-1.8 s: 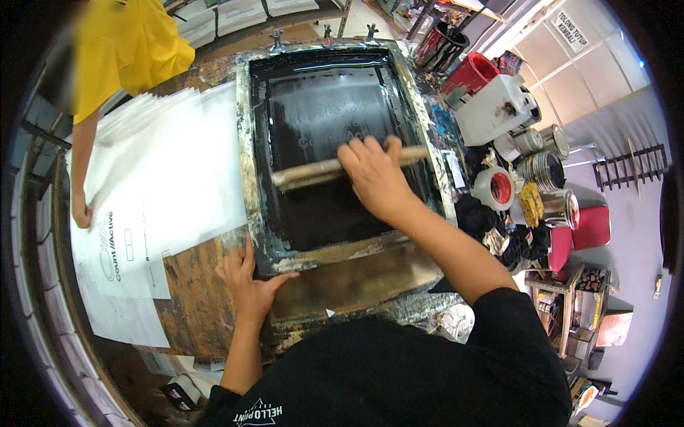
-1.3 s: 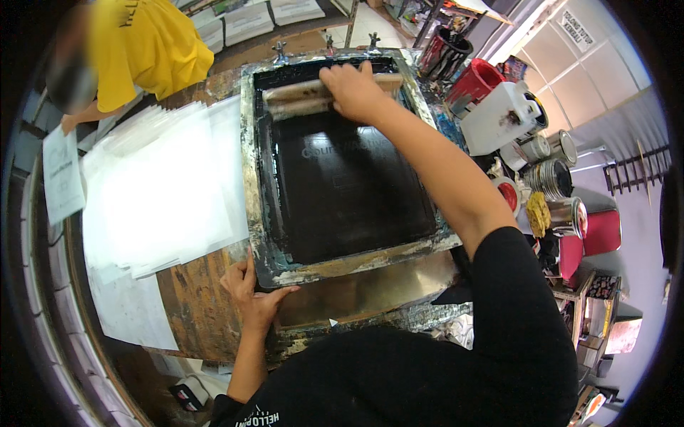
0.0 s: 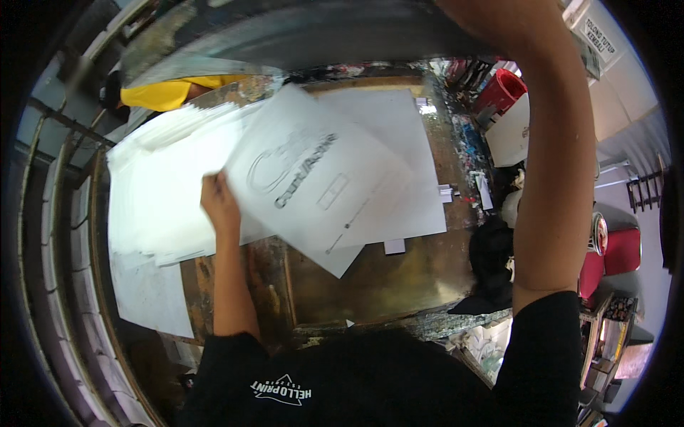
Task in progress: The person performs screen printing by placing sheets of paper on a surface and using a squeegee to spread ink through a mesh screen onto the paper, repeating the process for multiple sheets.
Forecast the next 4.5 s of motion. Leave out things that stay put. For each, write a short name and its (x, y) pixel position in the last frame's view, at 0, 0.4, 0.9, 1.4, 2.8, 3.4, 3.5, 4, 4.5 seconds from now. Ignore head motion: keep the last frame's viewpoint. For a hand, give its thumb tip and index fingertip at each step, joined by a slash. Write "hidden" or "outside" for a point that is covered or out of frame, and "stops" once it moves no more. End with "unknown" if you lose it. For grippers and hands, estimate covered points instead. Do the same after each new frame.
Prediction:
wooden squeegee: hidden hidden hidden hidden (365, 115) (391, 220) (391, 233) outside hidden
screen printing frame: (331, 30) (357, 65) (368, 79) (373, 82) (370, 174) (379, 171) (373, 177) (360, 55) (325, 38)
white sheet: (315, 181) (184, 240) (184, 240) (184, 240) (184, 240) (184, 240) (184, 240) hidden hidden
white sheet: hidden (242, 210) (378, 198) (393, 189) hidden hidden hidden (372, 170) (348, 168)
left hand: (222, 170)/(222, 173) (168, 245)/(141, 246) (417, 269)/(408, 206) (432, 273)/(424, 210) (324, 286)/(279, 242) (321, 274)/(278, 235) (319, 271)/(272, 231) (307, 111)/(300, 100) (265, 136)/(263, 140)
right hand: outside outside/(410, 4) outside/(445, 28) outside/(441, 20) (365, 113)/(359, 107) (388, 228)/(385, 215) (379, 242)/(386, 221) outside outside

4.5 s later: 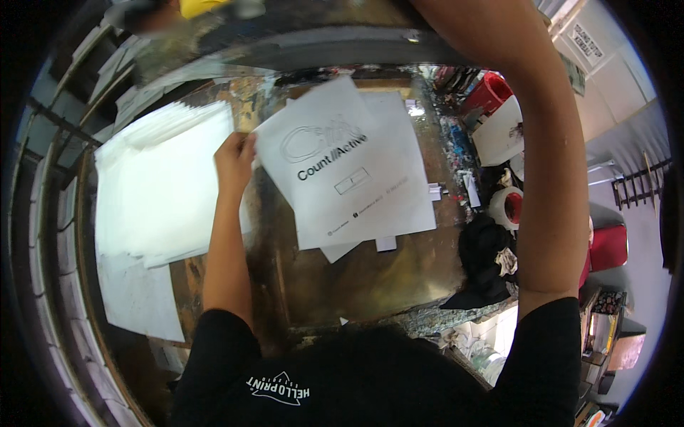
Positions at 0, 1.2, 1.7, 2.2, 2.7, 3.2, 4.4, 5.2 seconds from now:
wooden squeegee: hidden hidden hidden (387, 174) (374, 221) (350, 100) outside (402, 11)
screen printing frame: (331, 37) (372, 74) (373, 66) (373, 163) (358, 164) (356, 169) (361, 30) (343, 62)
white sheet: (337, 169) (151, 211) (151, 211) (151, 211) (151, 211) (151, 211) hidden hidden
white sheet: hidden (364, 174) (366, 171) (369, 251) hidden hidden (361, 168) (171, 220)
left hand: (254, 137)/(252, 141) (423, 268)/(412, 205) (429, 268)/(423, 209) (296, 248)/(242, 191) (319, 281)/(272, 244) (317, 291)/(269, 250) (302, 110)/(296, 100) (129, 252)/(127, 255)
right hand: outside/(412, 1) outside/(434, 45) outside/(418, 29) (380, 184)/(389, 147) (382, 221)/(372, 212) (353, 101)/(345, 93) outside (403, 7)/outside

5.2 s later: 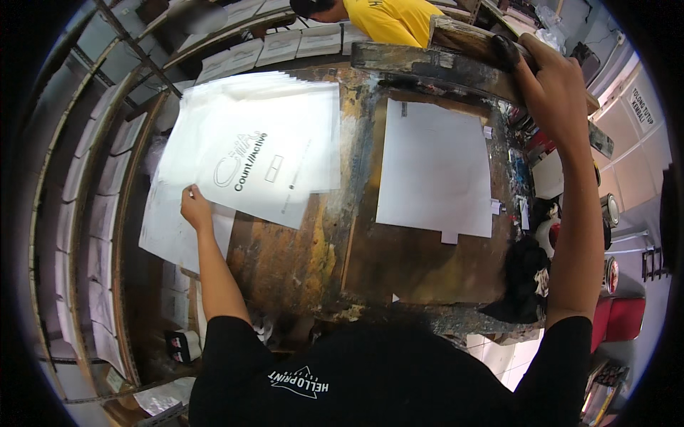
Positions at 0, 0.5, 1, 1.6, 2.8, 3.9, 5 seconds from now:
wooden squeegee: (513, 56) (516, 63) (518, 91) (519, 121) (452, 146) (502, 59) (508, 60)
screen printing frame: (470, 77) (485, 90) (514, 87) (489, 133) (441, 173) (477, 87) (478, 89)
white sheet: (256, 165) (237, 160) (237, 160) (237, 160) (237, 160) (237, 160) hidden
white sheet: hidden (389, 160) (450, 175) (453, 194) hidden (440, 174) (255, 151)
left hand: (201, 179)/(196, 182) (423, 247)/(419, 191) (476, 274)/(482, 219) (412, 191)/(381, 143) (381, 262)/(355, 213) (397, 117)/(391, 108) (361, 220)/(344, 167)
right hand: (516, 54)/(523, 40) (497, 34)/(519, 65) (510, 13)/(530, 68) (486, 121)/(505, 103) (453, 148)/(449, 138) (492, 60)/(515, 59) (499, 67)/(518, 63)

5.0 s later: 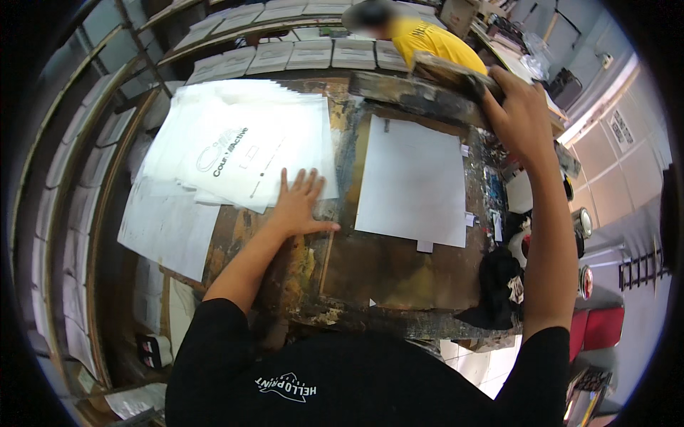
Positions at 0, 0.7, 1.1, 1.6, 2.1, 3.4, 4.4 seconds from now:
wooden squeegee: (483, 81) (481, 101) (480, 112) (422, 234) (423, 147) (487, 54) (493, 74)
screen printing frame: (454, 107) (473, 105) (464, 133) (418, 184) (413, 188) (461, 77) (461, 93)
white sheet: (310, 149) (416, 186) (427, 191) hidden hidden (422, 182) (213, 133)
left hand: (337, 229)/(322, 178) (447, 282)/(450, 229) (399, 200)/(373, 152) (358, 265)/(329, 218) (354, 276)/(328, 222) (383, 130)/(379, 128) (349, 226)/(336, 177)
right hand: (475, 87)/(492, 84) (481, 59)/(497, 86) (461, 107)/(478, 106) (431, 233)/(425, 224) (427, 154)/(424, 140) (484, 38)/(505, 74) (488, 75)/(497, 62)

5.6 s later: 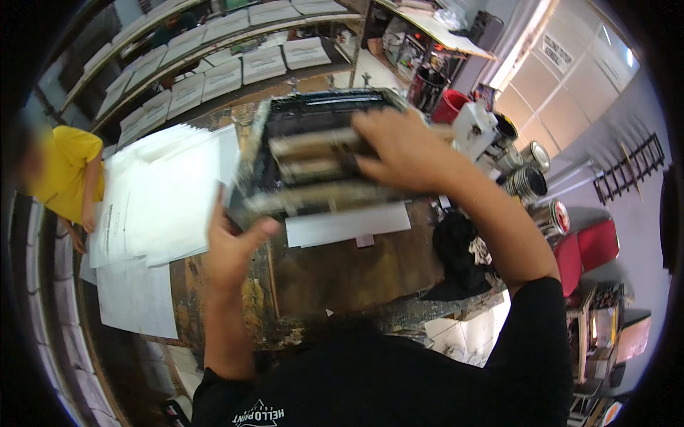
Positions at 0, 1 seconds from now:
wooden squeegee: (358, 147) (346, 158)
screen printing frame: (342, 149) (335, 182)
left hand: (277, 228)/(229, 180) (305, 284)/(268, 244)
right hand: (361, 156)/(361, 126) (351, 165)/(343, 149)

